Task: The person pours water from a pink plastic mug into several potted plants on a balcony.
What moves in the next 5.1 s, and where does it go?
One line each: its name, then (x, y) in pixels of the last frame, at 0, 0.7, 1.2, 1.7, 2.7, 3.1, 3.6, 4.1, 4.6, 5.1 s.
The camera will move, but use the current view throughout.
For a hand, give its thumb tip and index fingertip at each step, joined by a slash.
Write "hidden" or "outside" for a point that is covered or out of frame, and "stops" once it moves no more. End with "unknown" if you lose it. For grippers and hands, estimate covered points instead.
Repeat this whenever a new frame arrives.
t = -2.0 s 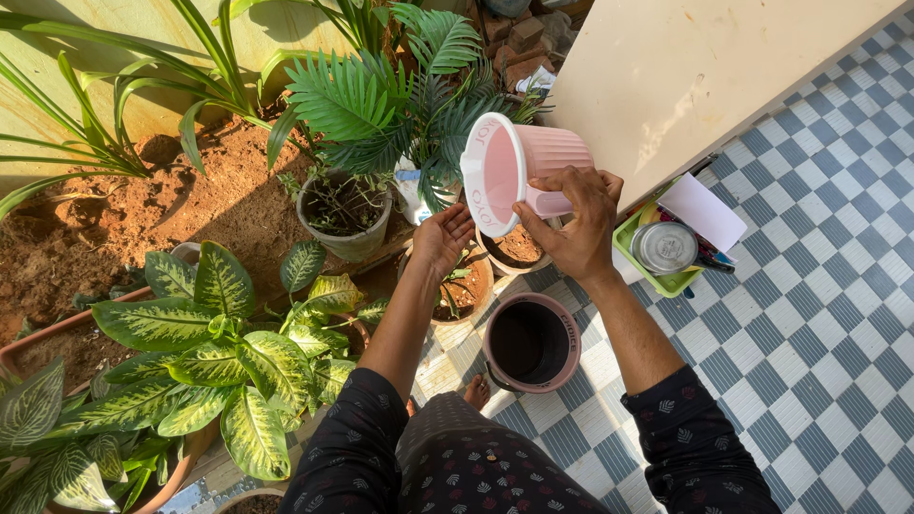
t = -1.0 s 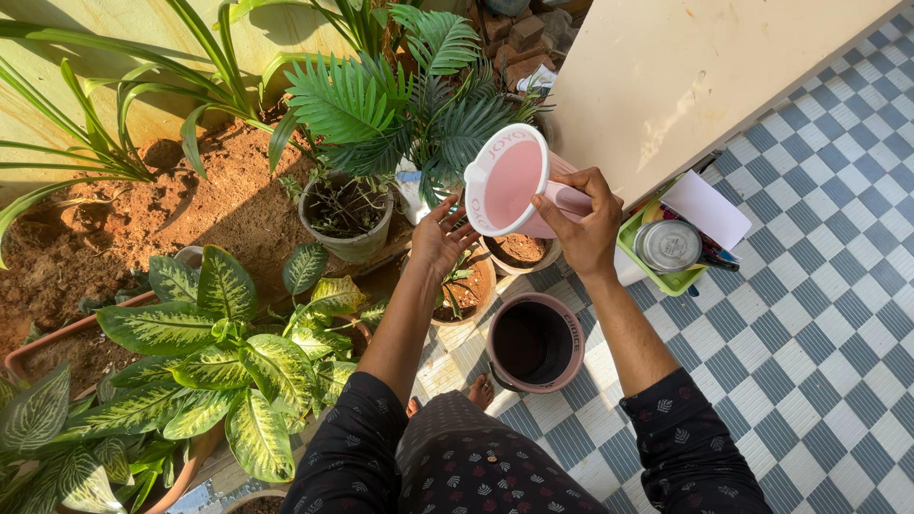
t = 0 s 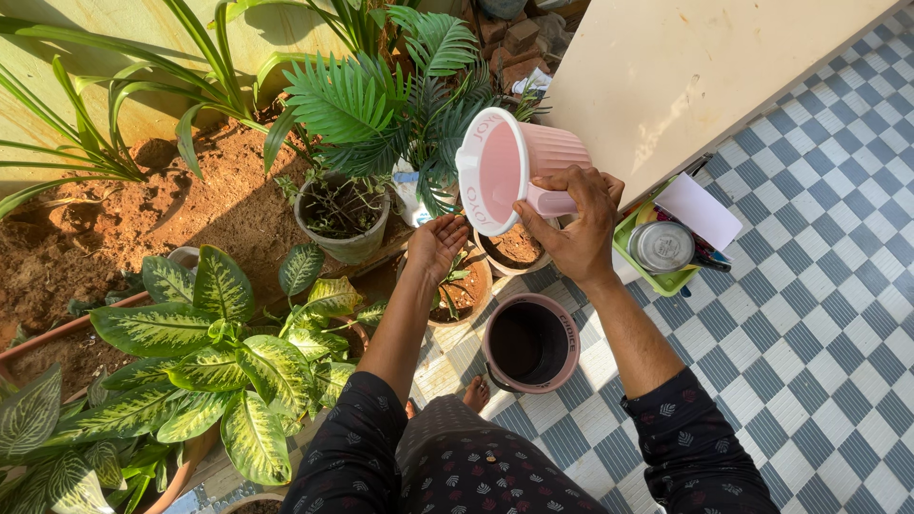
pink plastic mug with white rim: (520, 168) (517, 171) (516, 192) (523, 179) (519, 169) (524, 183) (524, 175) (522, 169) (524, 166) (526, 189)
right hand: (516, 208)/(539, 191) (519, 208)/(543, 191) (562, 196)/(580, 190) (537, 209)/(563, 197) (518, 211)/(542, 194) (547, 194)/(570, 183) (532, 206)/(559, 194) (517, 213)/(544, 198) (520, 211)/(545, 197) (557, 196)/(578, 186)

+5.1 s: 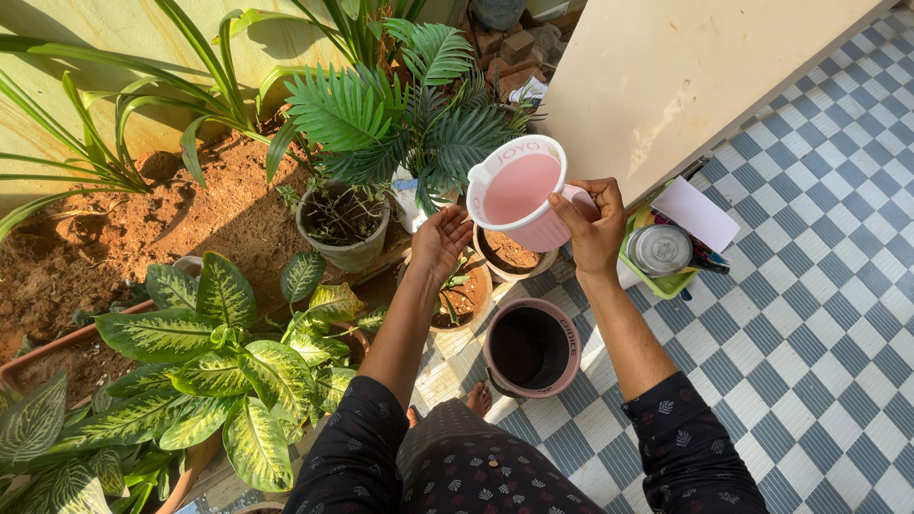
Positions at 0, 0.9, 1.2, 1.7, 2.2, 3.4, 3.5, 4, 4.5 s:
pink plastic mug with white rim: (524, 191) (514, 182) (512, 181) (507, 183) (511, 187) stops
right hand: (554, 197)/(575, 187) (507, 221)/(530, 206) (503, 222)/(522, 205) (510, 214)/(533, 197) (529, 203)/(551, 192) (509, 226)/(526, 208) (510, 227)/(525, 208) (512, 223)/(531, 207) (522, 212)/(545, 196)

